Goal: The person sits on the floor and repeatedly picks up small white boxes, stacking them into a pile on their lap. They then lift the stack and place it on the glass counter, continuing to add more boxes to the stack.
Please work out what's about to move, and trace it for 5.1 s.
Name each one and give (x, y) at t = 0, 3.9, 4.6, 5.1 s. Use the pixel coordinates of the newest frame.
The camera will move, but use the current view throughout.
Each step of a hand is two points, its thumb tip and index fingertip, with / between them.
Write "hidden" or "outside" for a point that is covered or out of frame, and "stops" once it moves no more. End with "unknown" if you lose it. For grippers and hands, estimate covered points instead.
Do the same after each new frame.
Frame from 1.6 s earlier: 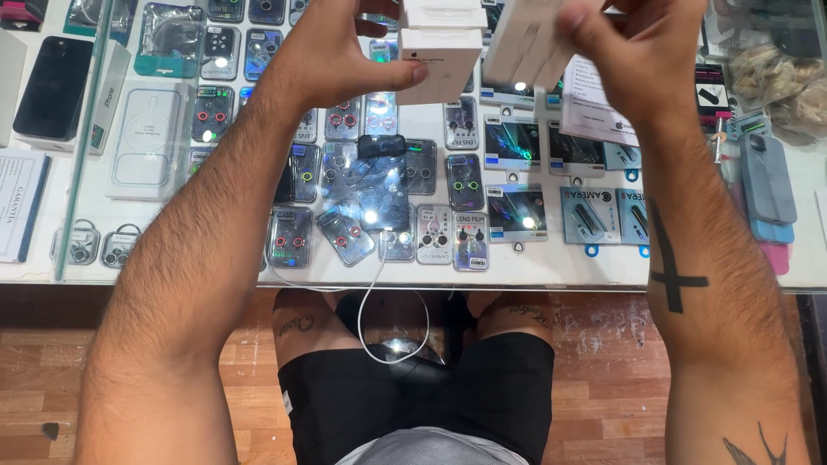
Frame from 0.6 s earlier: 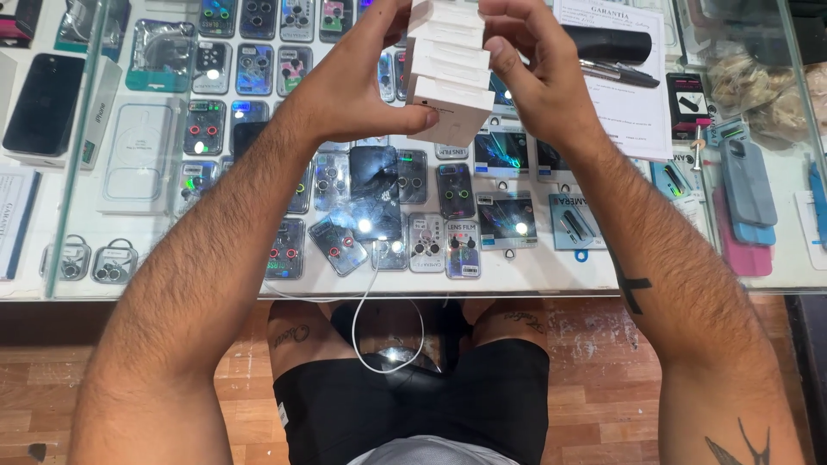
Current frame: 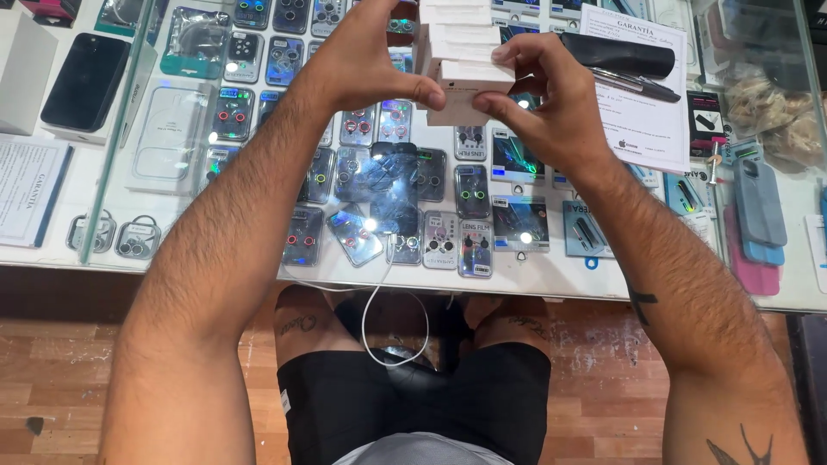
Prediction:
stack of small white boxes: (459, 58) hidden (464, 67) (464, 76)
small white cable box: hidden hidden (474, 83) (550, 52)
right hand: (477, 100)/(504, 55) (529, 63)/(519, 57) (492, 89)/(502, 59) (572, 39)/(591, 57)

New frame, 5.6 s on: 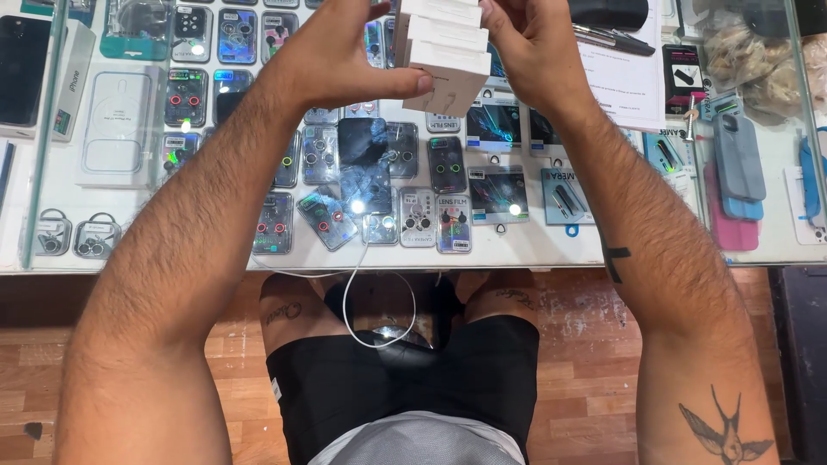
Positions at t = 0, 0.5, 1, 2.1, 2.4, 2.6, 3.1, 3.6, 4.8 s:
stack of small white boxes: (443, 52) (427, 40) (428, 39) (428, 30) (434, 35) stops
right hand: (478, 6)/outside (466, 45)/outside (483, 15)/(467, 15) (428, 84)/outside (422, 82)/(424, 1) (416, 81)/(426, 1) (411, 81)/outside (416, 81)/(418, 9) (414, 87)/(415, 23)

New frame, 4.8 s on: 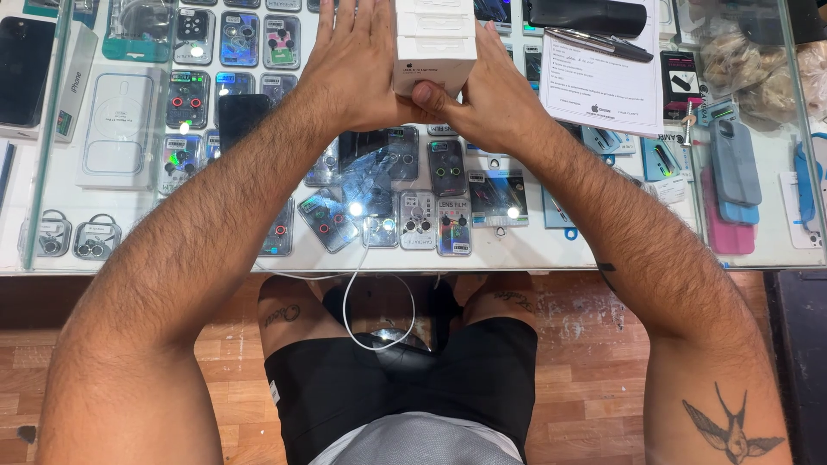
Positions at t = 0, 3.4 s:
left hand: (448, 115)/outside (420, 85)/outside

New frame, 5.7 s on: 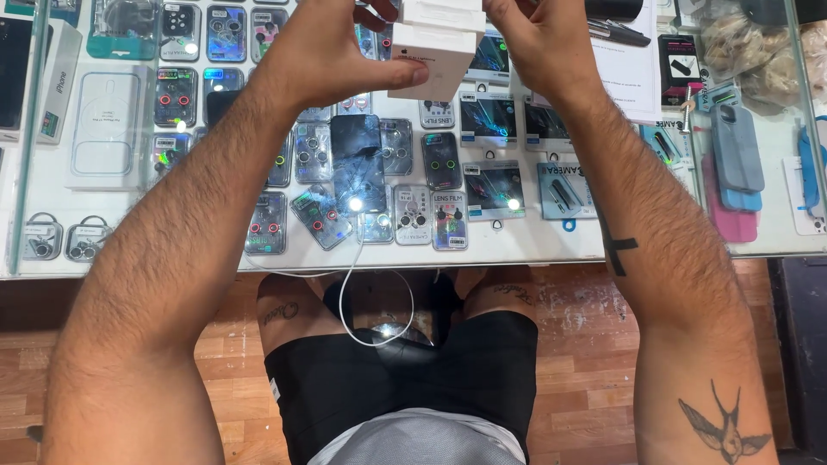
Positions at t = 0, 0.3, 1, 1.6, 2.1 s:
stack of small white boxes: (437, 41) (436, 47) (424, 40) stops
left hand: (416, 78)/(398, 8) (417, 82)/(404, 17) (410, 82)/(393, 14) (410, 83)/(383, 39) (403, 83)/(384, 36)

